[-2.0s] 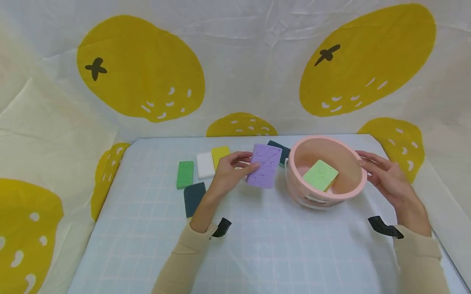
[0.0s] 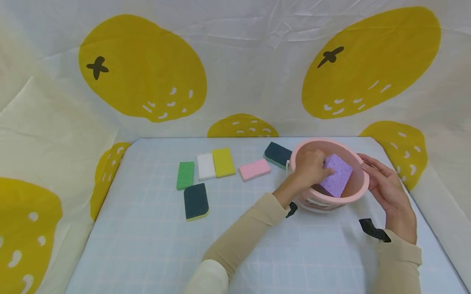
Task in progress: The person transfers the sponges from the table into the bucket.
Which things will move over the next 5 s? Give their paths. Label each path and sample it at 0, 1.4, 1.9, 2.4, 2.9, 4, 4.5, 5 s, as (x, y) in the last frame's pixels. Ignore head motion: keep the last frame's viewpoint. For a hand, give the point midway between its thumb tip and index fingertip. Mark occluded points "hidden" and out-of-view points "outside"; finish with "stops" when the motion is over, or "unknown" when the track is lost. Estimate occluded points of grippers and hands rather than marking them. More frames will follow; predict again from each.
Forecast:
teal sponge with dark scouring pad: (279, 154) (279, 154) (279, 154) (279, 154) (279, 154) (280, 152) (274, 152) (270, 147)
left hand: (332, 172) (319, 147) (295, 140) (280, 139) (272, 144) (272, 147) (264, 146) (259, 141)

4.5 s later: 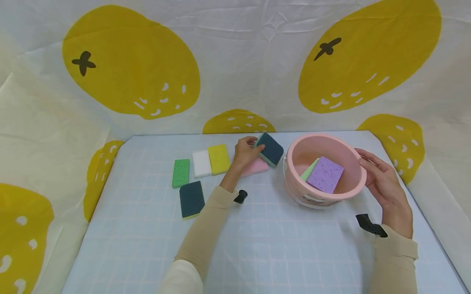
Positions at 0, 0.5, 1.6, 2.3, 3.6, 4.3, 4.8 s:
teal sponge with dark scouring pad: (269, 149) (265, 144) (295, 130) (312, 147) hidden (303, 163) (303, 163)
left hand: (260, 142) (255, 138) (282, 123) (310, 140) (314, 162) (289, 146) (264, 157)

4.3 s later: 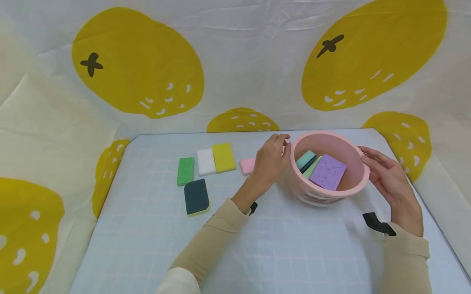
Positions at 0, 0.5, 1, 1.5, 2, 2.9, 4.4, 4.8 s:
pink sponge: (249, 166) (249, 166) (249, 166) (255, 164) (256, 165) (254, 173) (278, 151) (295, 148)
left hand: (291, 143) (268, 155) (259, 158) (256, 161) (256, 162) (253, 168) (274, 147) (290, 145)

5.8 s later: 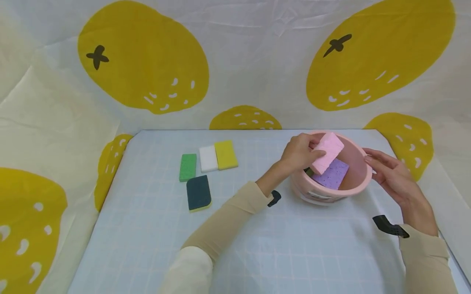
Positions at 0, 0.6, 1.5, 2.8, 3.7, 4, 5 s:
pink sponge: (326, 153) (322, 152) (320, 154) (316, 157) stops
left hand: (324, 149) (321, 157) (324, 153) (279, 151) (239, 159) (225, 162) (186, 187)

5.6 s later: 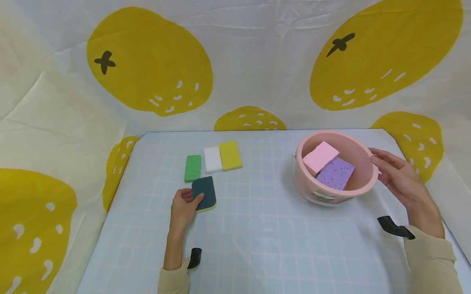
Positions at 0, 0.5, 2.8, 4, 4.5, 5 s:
yellow sponge with dark scouring pad: (204, 194) (205, 193) (277, 149) (341, 161) (345, 173) (342, 172)
left hand: (194, 194) (194, 192) (269, 142) (340, 152) (346, 168) (341, 161)

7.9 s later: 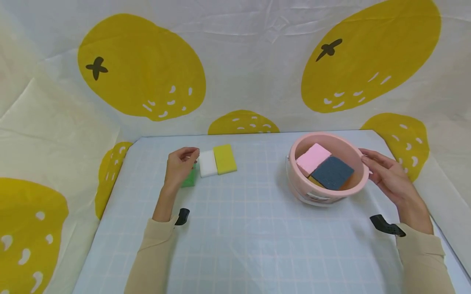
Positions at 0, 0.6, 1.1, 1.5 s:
left hand: (196, 151) (181, 164) (182, 171) (184, 171)

